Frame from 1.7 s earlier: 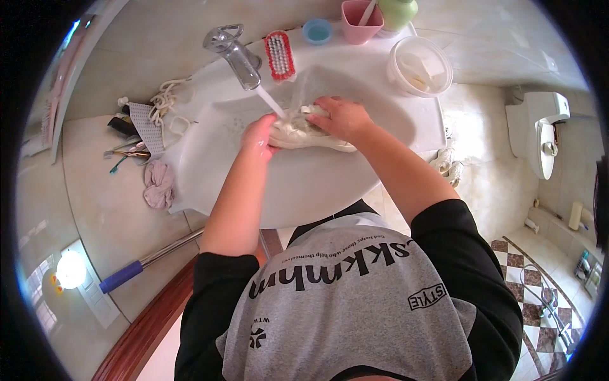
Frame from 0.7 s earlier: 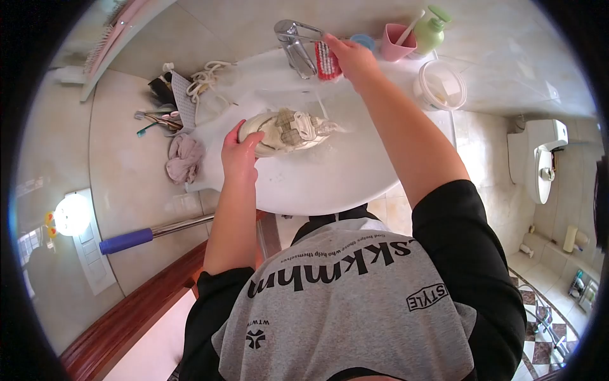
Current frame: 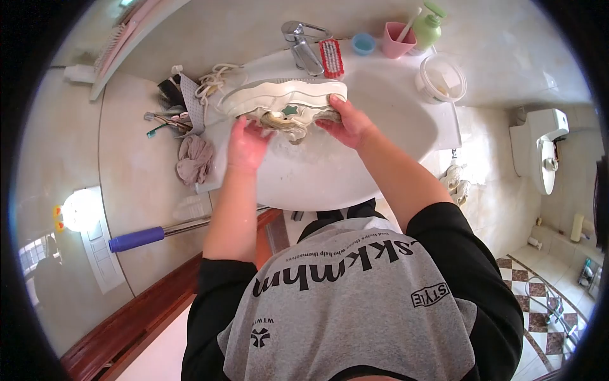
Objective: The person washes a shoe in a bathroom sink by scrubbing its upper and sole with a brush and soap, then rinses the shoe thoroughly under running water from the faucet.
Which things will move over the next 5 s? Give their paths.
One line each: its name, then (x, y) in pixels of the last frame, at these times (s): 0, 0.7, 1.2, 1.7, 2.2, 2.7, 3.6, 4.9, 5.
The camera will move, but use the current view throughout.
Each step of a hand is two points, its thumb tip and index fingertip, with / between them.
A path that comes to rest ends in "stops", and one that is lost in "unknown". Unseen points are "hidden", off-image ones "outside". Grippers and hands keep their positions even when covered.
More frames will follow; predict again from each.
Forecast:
cream sneaker with green star: (285, 105) (277, 130) (282, 111) (276, 113) (285, 111) (287, 117) (307, 128) (290, 147) (292, 149)
left hand: (245, 121)/(249, 102) (240, 129)/(255, 107) (255, 102)/(274, 87) (259, 107)/(277, 95) (268, 105)/(287, 99) (260, 102)/(281, 89) (285, 144)/(267, 132) (265, 160)/(272, 151) (266, 161)/(273, 152)
right hand: (328, 96)/(320, 95) (303, 151)/(316, 108) (304, 156)/(315, 99) (306, 161)/(306, 109) (317, 156)/(314, 105) (320, 163)/(317, 113) (323, 119)/(318, 129) (310, 120)/(309, 121) (314, 123)/(312, 124)

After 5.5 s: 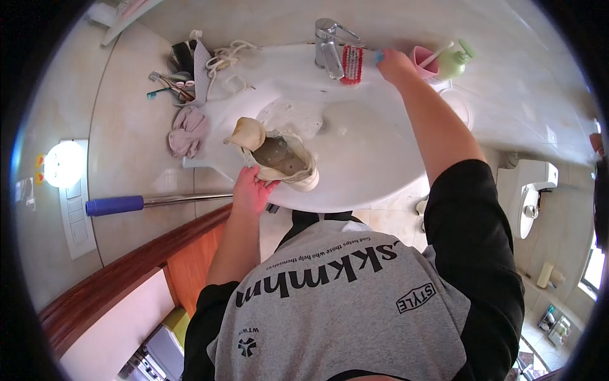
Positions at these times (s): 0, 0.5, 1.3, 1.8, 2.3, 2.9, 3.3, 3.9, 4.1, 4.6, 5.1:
cream sneaker with green star: (277, 156) (280, 156) (311, 132) (300, 132) (291, 141) (288, 142) (289, 149) (295, 144) (278, 137) (299, 133) (285, 128)
white scrub brush with red bristles: (352, 65) (352, 65) (352, 65) (352, 65) (353, 58) (297, 154) hidden hidden hidden hidden hidden
left hand: (255, 166)/(260, 161) (258, 166)/(262, 158) (293, 148)/(298, 141) (277, 140)/(283, 136) (267, 150)/(270, 144) (279, 155)/(281, 152) (268, 142)/(266, 141) (277, 132)/(275, 126) (271, 124)/(265, 118) (284, 121)/(275, 111) (282, 117)/(274, 109)
right hand: (382, 59)/(381, 53) (376, 54)/(375, 57) (292, 157)/(306, 135) (309, 186)/(317, 159) (338, 72)/(361, 68) (309, 171)/(310, 149) (295, 162)/(290, 142) (285, 123)/(274, 132) (275, 141)/(273, 131) (280, 136)/(273, 126) (284, 136)/(279, 127)

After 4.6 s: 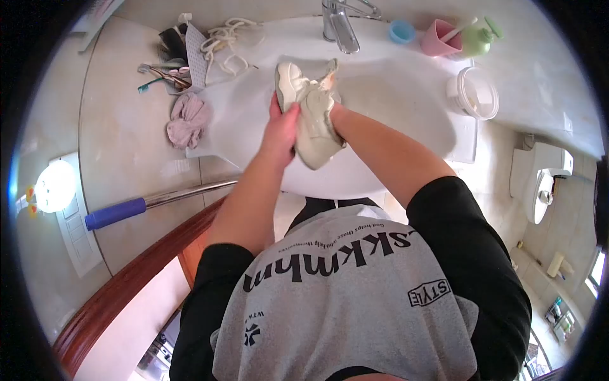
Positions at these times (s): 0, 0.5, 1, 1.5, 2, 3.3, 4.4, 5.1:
cream sneaker with green star: (310, 114) (294, 110) (292, 109) (300, 117) (294, 111) (288, 103) (288, 119) (296, 122)
white scrub brush with red bristles: hidden hidden hidden hidden (321, 128) (338, 148) (365, 108) (374, 123)
left hand: (292, 102)/(282, 91) (290, 98)/(281, 89) (275, 103)/(277, 97) (277, 105)/(285, 102) (279, 103)/(289, 97) (276, 87)/(267, 89) (250, 110)/(280, 94) (261, 111)/(289, 99)
right hand: (289, 117)/(280, 107) (294, 119)/(288, 109) (312, 115)/(310, 103) (310, 132)/(310, 127) (309, 106)/(301, 114) (324, 135)/(315, 125) (366, 114)/(368, 87) (366, 132)/(355, 112)

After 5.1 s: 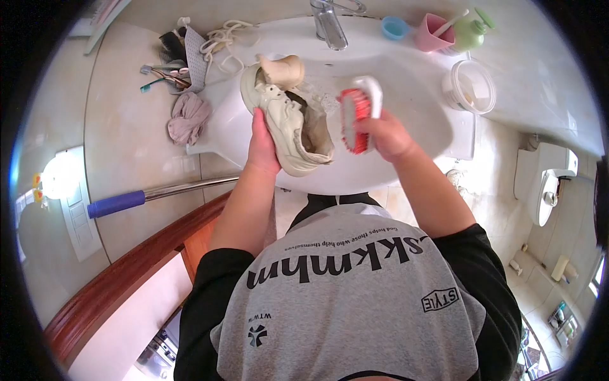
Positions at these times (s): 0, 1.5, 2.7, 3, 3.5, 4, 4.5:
cream sneaker with green star: (288, 118) (287, 122) (306, 144) (314, 150) (317, 151) (313, 147) (319, 154)
white scrub brush with red bristles: (360, 114) (367, 84) (346, 106) (334, 90) (330, 99) (358, 109) (332, 100)
left hand: (254, 107)/(282, 96) (252, 113)/(294, 105) (324, 94)/(320, 98) (315, 90)/(321, 97) (319, 92)/(328, 96) (333, 104)/(329, 104) (318, 89)/(329, 95)
right hand: (355, 125)/(346, 106) (359, 85)/(359, 71) (342, 103)/(354, 94) (324, 95)/(335, 90) (326, 96)/(336, 94) (359, 99)/(363, 99) (329, 95)/(337, 94)

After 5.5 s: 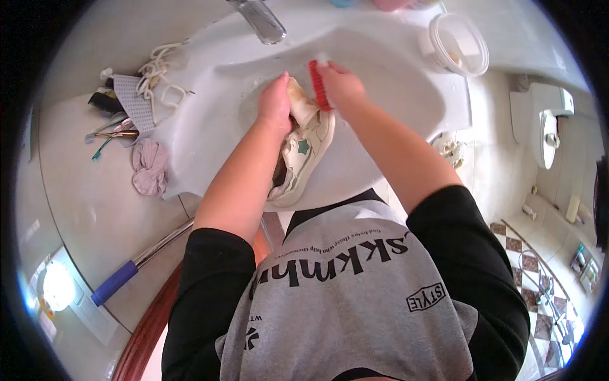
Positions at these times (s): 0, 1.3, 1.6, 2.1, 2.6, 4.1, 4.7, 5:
cream sneaker with green star: (304, 148) (305, 111) (310, 111) (305, 113) stops
white scrub brush with red bristles: (321, 83) (300, 9) (318, 16) (357, 88) (296, 88) (324, 59) (301, 19) (295, 11)
left hand: (284, 74)/(295, 77) (311, 52)/(307, 56) (315, 48)/(312, 54) (317, 48)/(316, 57) (278, 67)/(293, 71) (293, 48)/(306, 52) (289, 57)/(300, 58) (288, 68)/(289, 65)
right hand: (319, 66)/(328, 65) outside outside (358, 78)/(350, 76) (287, 61)/(287, 60) (328, 63)/(331, 49) (301, 44)/(315, 20) (312, 52)/(319, 32)

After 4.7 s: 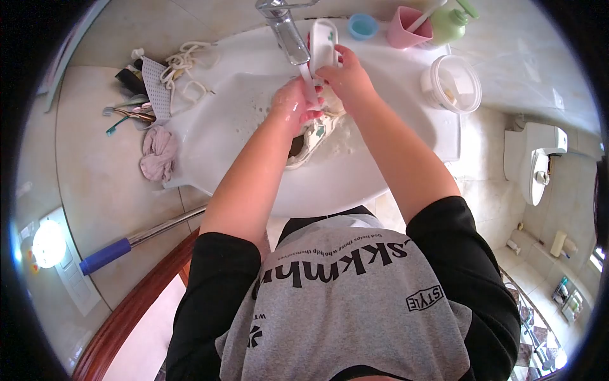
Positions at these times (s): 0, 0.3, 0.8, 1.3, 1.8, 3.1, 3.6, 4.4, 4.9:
cream sneaker with green star: (317, 130) (317, 130) (310, 125) (317, 143) (320, 135) (296, 139) (263, 130) (294, 137) (313, 128)
left hand: (307, 78)/(316, 81) (304, 87)/(305, 84) (307, 150)/(286, 126) (298, 149)/(306, 136) (301, 114)/(299, 111) (271, 126)/(260, 137) (250, 137)/(242, 148) (273, 118)/(267, 131) (284, 104)/(281, 110)
right hand: (320, 68)/(335, 48) (327, 77)/(336, 59) (343, 65)/(350, 57) (324, 143)/(323, 121) (335, 151)/(332, 122) (320, 93)/(332, 95) (290, 88)/(292, 103) (312, 87)/(325, 86) (335, 90)/(341, 93)

